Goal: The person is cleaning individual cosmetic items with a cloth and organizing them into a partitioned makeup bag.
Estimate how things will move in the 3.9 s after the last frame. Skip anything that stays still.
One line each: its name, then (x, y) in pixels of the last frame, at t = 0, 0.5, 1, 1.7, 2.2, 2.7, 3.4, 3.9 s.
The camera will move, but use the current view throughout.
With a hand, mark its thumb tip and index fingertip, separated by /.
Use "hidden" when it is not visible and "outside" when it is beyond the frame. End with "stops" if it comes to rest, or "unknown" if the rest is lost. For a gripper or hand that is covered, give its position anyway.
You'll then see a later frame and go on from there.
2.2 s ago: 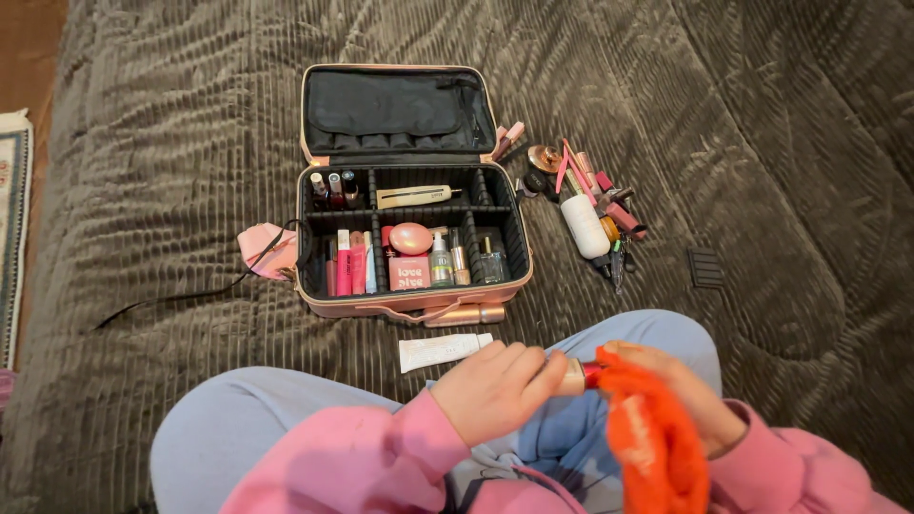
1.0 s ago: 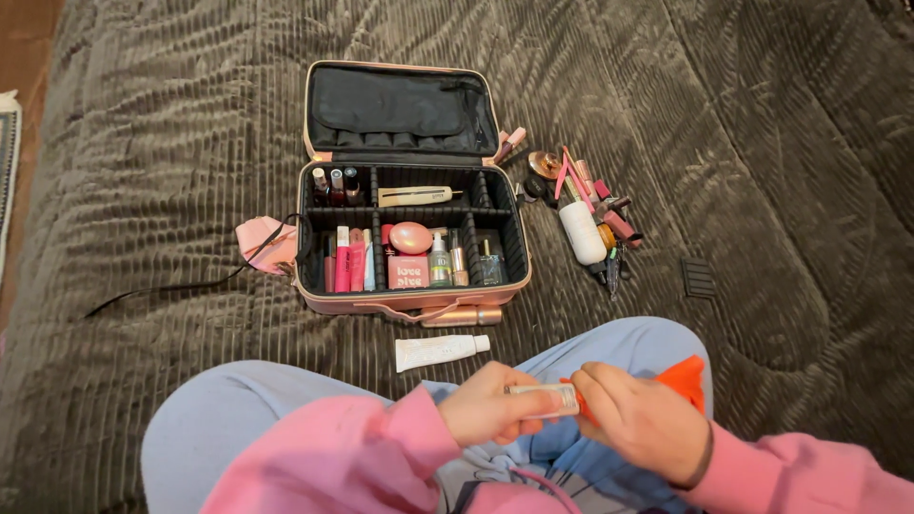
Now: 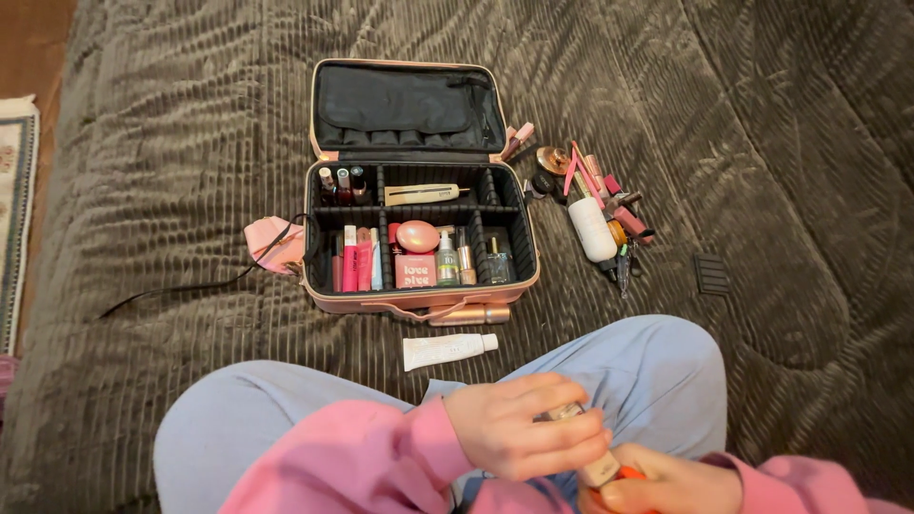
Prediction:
beige foundation dropper bottle with red collar: (594, 461) (554, 375) (551, 351) (541, 384) (556, 423) (568, 431) (564, 409) (567, 426)
orange cloth: (624, 478) (633, 449) (645, 364) (602, 394) (599, 442) (615, 480) (619, 417) (609, 426)
left hand: (579, 452)/(602, 438) (532, 365)/(546, 340) (558, 360)/(565, 340) (554, 393)/(535, 413) (560, 445)/(561, 423) (571, 446)/(589, 436) (566, 396)/(562, 422) (570, 401)/(549, 442)
right hand: (593, 498)/(625, 506) (631, 372)/(588, 389) (657, 378)/(664, 351) (565, 406)/(562, 376) (581, 443)/(575, 431) (609, 460)/(593, 469) (611, 443)/(611, 414) (602, 443)/(597, 406)

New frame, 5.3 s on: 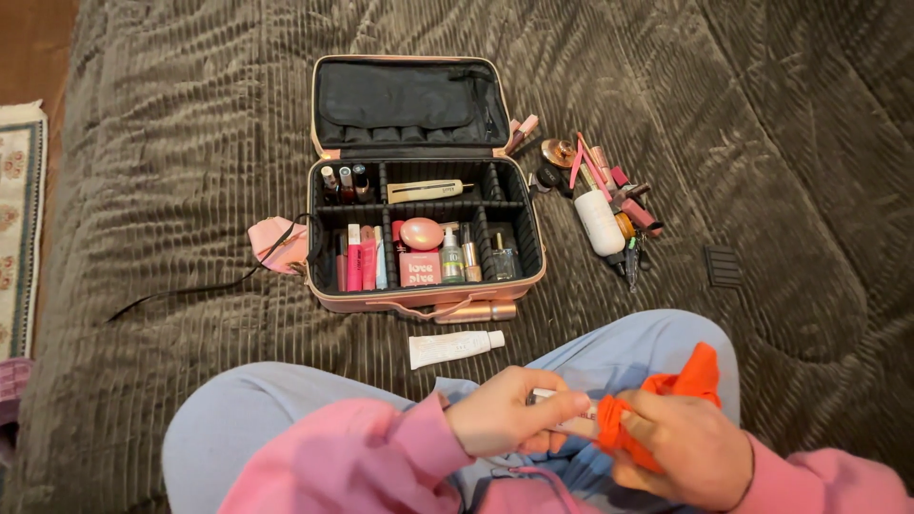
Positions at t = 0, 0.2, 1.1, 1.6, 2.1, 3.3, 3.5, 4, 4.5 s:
beige foundation dropper bottle with red collar: (580, 417) (579, 408) (623, 474) (571, 349) (547, 335) (604, 425) (607, 439) (611, 394) (573, 371)
orange cloth: (657, 407) (629, 423) (659, 484) (672, 437) (621, 368) (646, 454) (657, 468) (702, 439) (662, 391)
left hand: (586, 398)/(571, 427) (586, 418)/(575, 413) (596, 489)/(610, 465) (563, 370)/(551, 338) (551, 359)/(528, 330) (568, 424)/(598, 418) (589, 453)/(602, 430) (601, 420)/(590, 378) (550, 342)/(545, 375)
right hand: (618, 462)/(620, 424) (615, 445)/(621, 423) (619, 431)/(594, 459) (663, 376)/(650, 387) (645, 359)/(643, 338) (632, 431)/(608, 438) (632, 449)/(633, 461) (656, 358)/(643, 393) (677, 409)/(680, 377)

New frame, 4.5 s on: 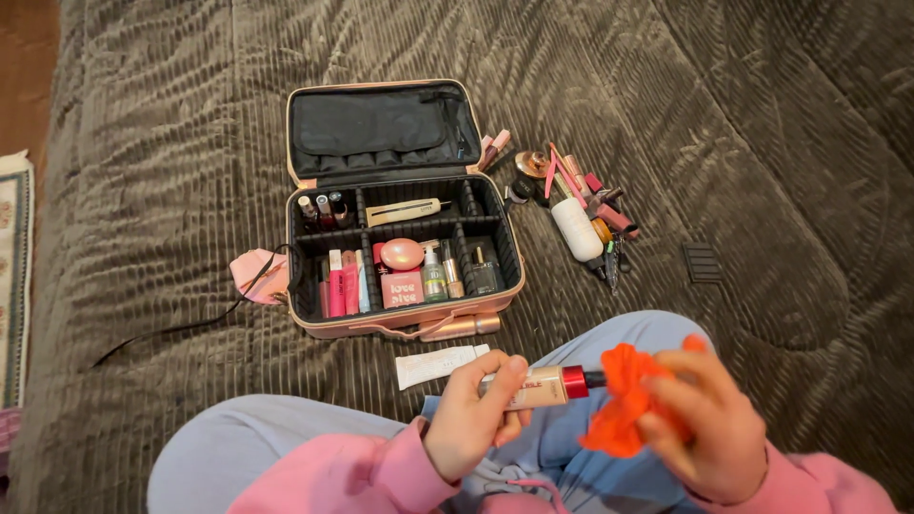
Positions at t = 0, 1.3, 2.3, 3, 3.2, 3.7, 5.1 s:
beige foundation dropper bottle with red collar: (544, 387) (568, 455) (576, 462) (568, 434) (570, 445) (597, 491) (511, 364)
orange cloth: (630, 400) (611, 478) (623, 482) (682, 396) (660, 415) outside (573, 375)
left hand: (519, 360)/(519, 392) (574, 480)/(565, 442) (566, 495)/(571, 453) (564, 437)/(548, 431) (560, 461)/(556, 436) (571, 496)/(596, 472) (513, 388)/(517, 336)
right hand: (645, 417)/(645, 385) (609, 476)/(602, 484) (614, 471)/(612, 490) (596, 456)/(610, 436) (593, 473)/(607, 454) (632, 505)/outside (576, 372)/(571, 341)

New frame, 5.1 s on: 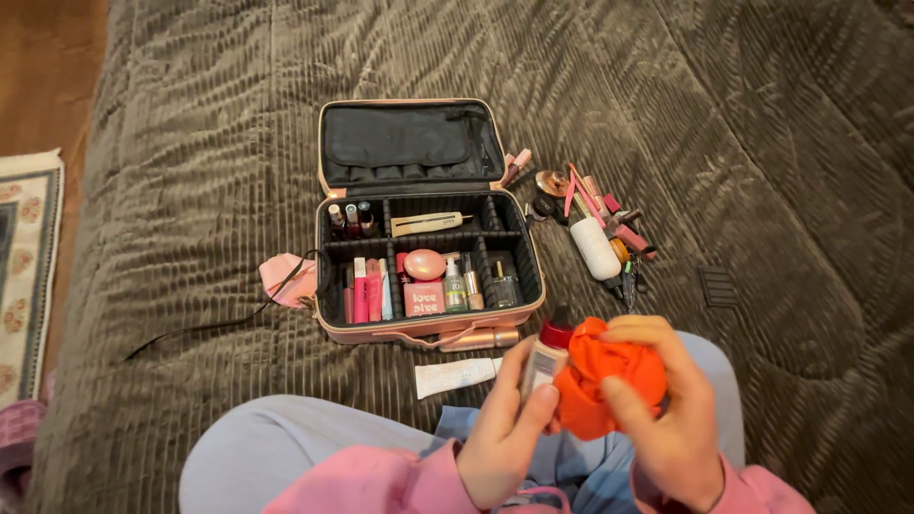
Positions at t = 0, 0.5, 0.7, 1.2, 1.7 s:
beige foundation dropper bottle with red collar: (544, 366) (538, 384) (533, 387) (537, 394) (511, 364)
orange cloth: (607, 377) (584, 393) (573, 389) (571, 389) (599, 408)
left hand: (548, 387)/(549, 340) (547, 412)/(534, 348) (544, 410)/(515, 352) (551, 416)/(513, 356) (497, 356)/(534, 342)
right hand: (610, 374)/(605, 344) (554, 380)/(568, 369) (547, 381)/(556, 367) (546, 392)/(528, 370) (616, 423)/(612, 377)

